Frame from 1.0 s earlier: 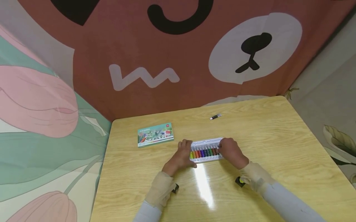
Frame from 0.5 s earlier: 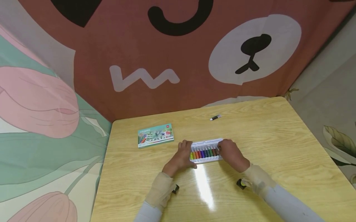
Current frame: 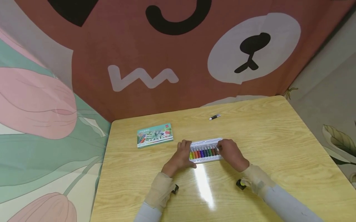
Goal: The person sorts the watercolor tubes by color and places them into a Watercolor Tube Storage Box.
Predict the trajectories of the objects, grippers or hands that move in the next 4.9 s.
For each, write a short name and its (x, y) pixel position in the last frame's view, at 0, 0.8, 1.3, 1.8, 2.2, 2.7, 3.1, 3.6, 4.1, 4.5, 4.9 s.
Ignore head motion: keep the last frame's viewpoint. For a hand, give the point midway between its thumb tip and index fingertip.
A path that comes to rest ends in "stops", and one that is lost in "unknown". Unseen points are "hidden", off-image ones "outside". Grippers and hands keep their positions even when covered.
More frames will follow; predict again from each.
black watercolor tube: (214, 117) (214, 117) (213, 118) (213, 119) (214, 120) (214, 126) (219, 144) (220, 146) (222, 149) stops
right hand: (220, 150) (218, 141) (214, 118) (215, 121) (215, 122) (214, 128) (219, 146) (223, 152) (223, 141) (224, 144) (224, 145)

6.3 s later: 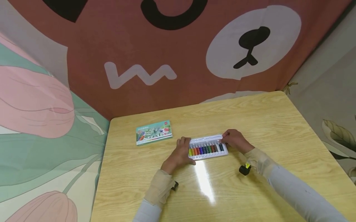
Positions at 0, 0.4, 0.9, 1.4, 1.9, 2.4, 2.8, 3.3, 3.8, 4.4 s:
black watercolor tube: (221, 147) (219, 147) (215, 148) (217, 147) (218, 147) (218, 147) (215, 144) (214, 141) (208, 140) (212, 139)
white tray of watercolor tubes: (206, 148) (206, 148) (202, 148) (204, 148) (204, 148) (205, 148) (202, 144) (201, 140) (195, 140) (199, 138)
teal illustrated box sleeve: (154, 133) (154, 133) (154, 133) (155, 132) (154, 134) (162, 142) (170, 143) (172, 142) (178, 140) (178, 140)
left hand: (195, 151) (195, 151) (195, 151) (159, 132) (150, 136) (158, 143) (166, 144) (167, 143) (173, 142) (166, 141)
right hand: (223, 140) (218, 142) (213, 149) (215, 147) (215, 147) (215, 148) (213, 144) (212, 142) (206, 140) (212, 137)

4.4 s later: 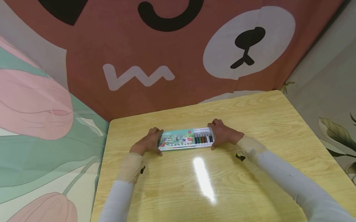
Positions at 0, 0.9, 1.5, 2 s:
teal illustrated box sleeve: (177, 140) (181, 140) (184, 140) (186, 140)
left hand: (165, 142) (168, 142) (170, 143) (173, 145)

